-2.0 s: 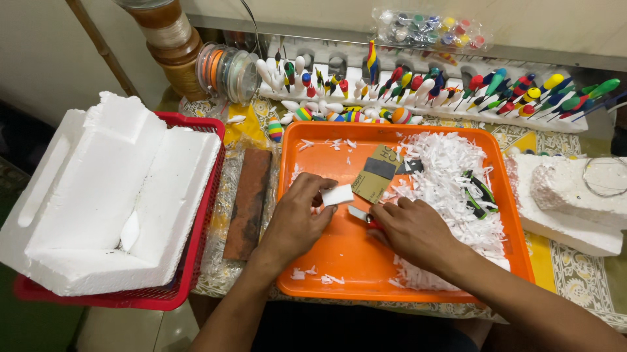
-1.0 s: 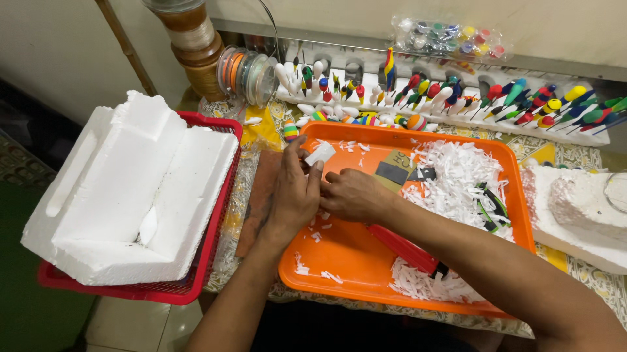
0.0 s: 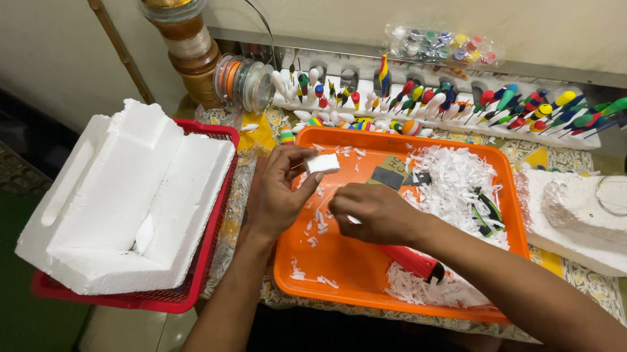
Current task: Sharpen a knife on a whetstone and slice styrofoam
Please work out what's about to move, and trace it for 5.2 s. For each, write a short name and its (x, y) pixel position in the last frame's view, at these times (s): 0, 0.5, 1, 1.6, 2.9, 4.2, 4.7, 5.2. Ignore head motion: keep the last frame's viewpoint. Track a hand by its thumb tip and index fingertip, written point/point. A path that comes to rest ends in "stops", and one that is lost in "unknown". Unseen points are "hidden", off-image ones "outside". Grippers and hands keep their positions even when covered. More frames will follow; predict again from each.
small white styrofoam block: (322, 163) (366, 178) (374, 196) (366, 203) (364, 204) (362, 199) stops
thin wooden stick: hidden (408, 165) (398, 175) (378, 194) (375, 201) hidden hidden hidden
left hand: (320, 174)/(311, 154) (361, 190)/(377, 153) (363, 208)/(376, 183) (354, 209)/(367, 195) (352, 210)/(363, 198) (346, 202)/(362, 192) stops
right hand: (337, 214)/(335, 213) (406, 169)/(408, 156) (391, 180)/(400, 169) (385, 198)/(385, 192) (378, 204)/(377, 203) (372, 201)/(366, 203) stops

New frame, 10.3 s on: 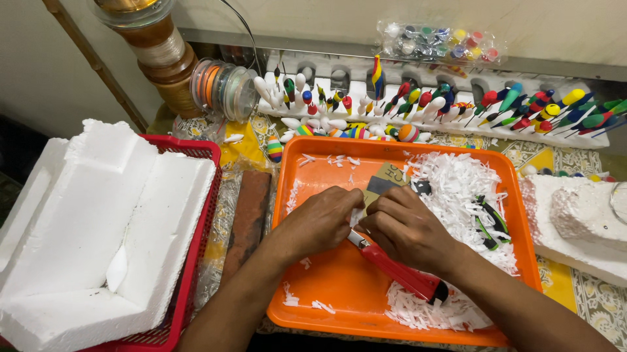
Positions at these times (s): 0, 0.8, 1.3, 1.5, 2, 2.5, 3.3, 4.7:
small white styrofoam block: (356, 216) (356, 217) (355, 219) (358, 215) (357, 214) (357, 204) (366, 206) (353, 175)
red utility knife: (394, 267) (394, 267) (394, 267) (394, 267) (394, 267) (394, 267) (394, 267) (404, 202)
thin wooden stick: hidden hidden hidden hidden hidden (374, 207) (375, 208) (355, 195)
left hand: (341, 222)/(358, 206) (343, 225)/(356, 212) (342, 225)/(357, 208) (343, 225)/(357, 208) (344, 224)/(359, 206) (352, 218)/(365, 189) (367, 214)/(366, 193) (353, 189)/(346, 169)
right hand: (359, 221)/(365, 226) (362, 222)/(362, 225) (355, 224)/(359, 221) (363, 220)/(368, 228) (362, 221)/(362, 225) (377, 208)/(381, 208) (377, 209)/(374, 203) (385, 207)/(385, 205)

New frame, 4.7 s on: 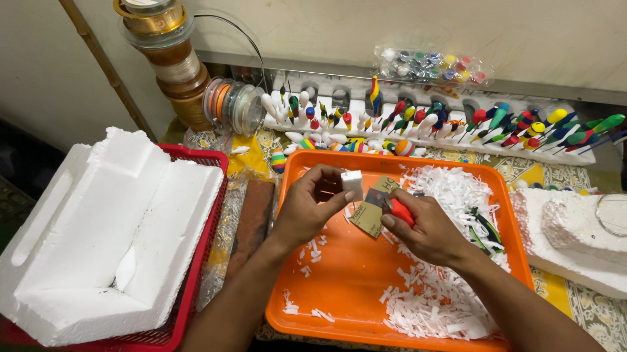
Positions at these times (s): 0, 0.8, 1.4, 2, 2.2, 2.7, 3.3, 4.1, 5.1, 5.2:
red utility knife: (400, 210) (382, 208) (385, 203) (376, 214) (375, 215) stops
thin wooden stick: (354, 204) (343, 197) (336, 192) hidden hidden hidden hidden hidden hidden hidden
right hand: (382, 216)/(383, 215) (372, 208)/(365, 226) (380, 205)/(373, 213) (371, 212)/(365, 221) (370, 213)/(364, 221) (369, 213)/(359, 226) stops

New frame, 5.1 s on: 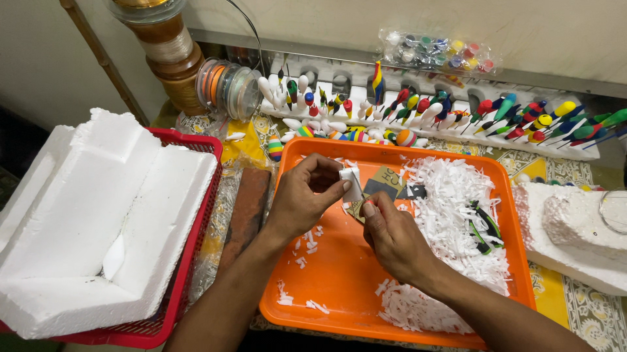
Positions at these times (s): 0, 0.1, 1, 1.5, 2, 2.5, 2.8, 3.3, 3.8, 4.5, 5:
small white styrofoam block: (350, 184) (350, 184) (346, 180) (343, 178) (339, 174) (325, 161) (341, 168) (350, 175) (350, 175) (353, 177) (357, 182)
red utility knife: (370, 205) (370, 206) (368, 209) (367, 210) (365, 212) (364, 218) (385, 197) (373, 205) stops
thin wooden stick: hidden hidden (348, 203) (346, 201) (342, 198) (335, 188) (346, 190) hidden hidden hidden hidden
left hand: (349, 184)/(342, 170) (349, 184)/(341, 170) (345, 179)/(337, 166) (342, 178)/(334, 164) (338, 173)/(328, 159) (320, 158)/(311, 150) (339, 173)/(329, 155) (346, 183)/(343, 171) (346, 184)/(343, 172) (348, 185)/(348, 175) (351, 190)/(353, 181)
right hand: (368, 206)/(360, 217) (368, 206)/(359, 219) (365, 209)/(359, 224) (365, 208)/(356, 224) (364, 211)/(357, 225) (357, 215)/(366, 234) (384, 197)/(372, 208) (373, 208)/(361, 217) (371, 207)/(362, 216) (369, 205)/(363, 220) (372, 201)/(362, 218)

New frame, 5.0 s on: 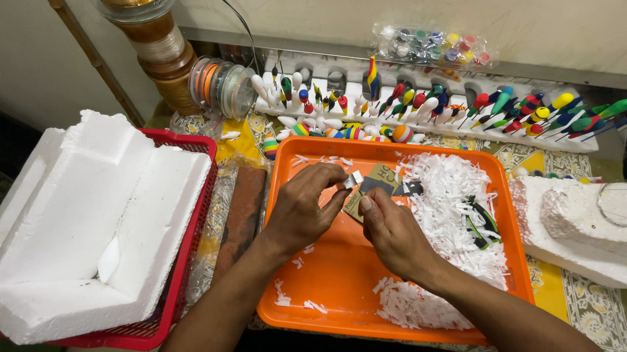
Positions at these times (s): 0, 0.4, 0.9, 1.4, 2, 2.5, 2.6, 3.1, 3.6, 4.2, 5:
red utility knife: (366, 200) (365, 199) (364, 199) (364, 196) (363, 196) (361, 198) (363, 196) (364, 199) (390, 196) (402, 188) (401, 186)
left hand: (347, 187)/(349, 179) (345, 185)/(345, 177) (345, 184)/(347, 176) (347, 187)/(348, 181) (347, 187)/(347, 183) (341, 182)/(342, 174) (347, 187)/(347, 178) (342, 183)/(343, 173) (337, 176)/(331, 145) (343, 185)/(343, 160) (352, 197)/(353, 178)
right hand: (368, 198)/(359, 216) (363, 198)/(354, 215) (365, 198)/(356, 217) (363, 194)/(354, 212) (363, 194)/(354, 213) (361, 197)/(354, 217) (362, 193)/(355, 214) (361, 196)/(351, 219) (363, 203)/(361, 174) (379, 191)/(373, 197) (388, 177)/(374, 181)

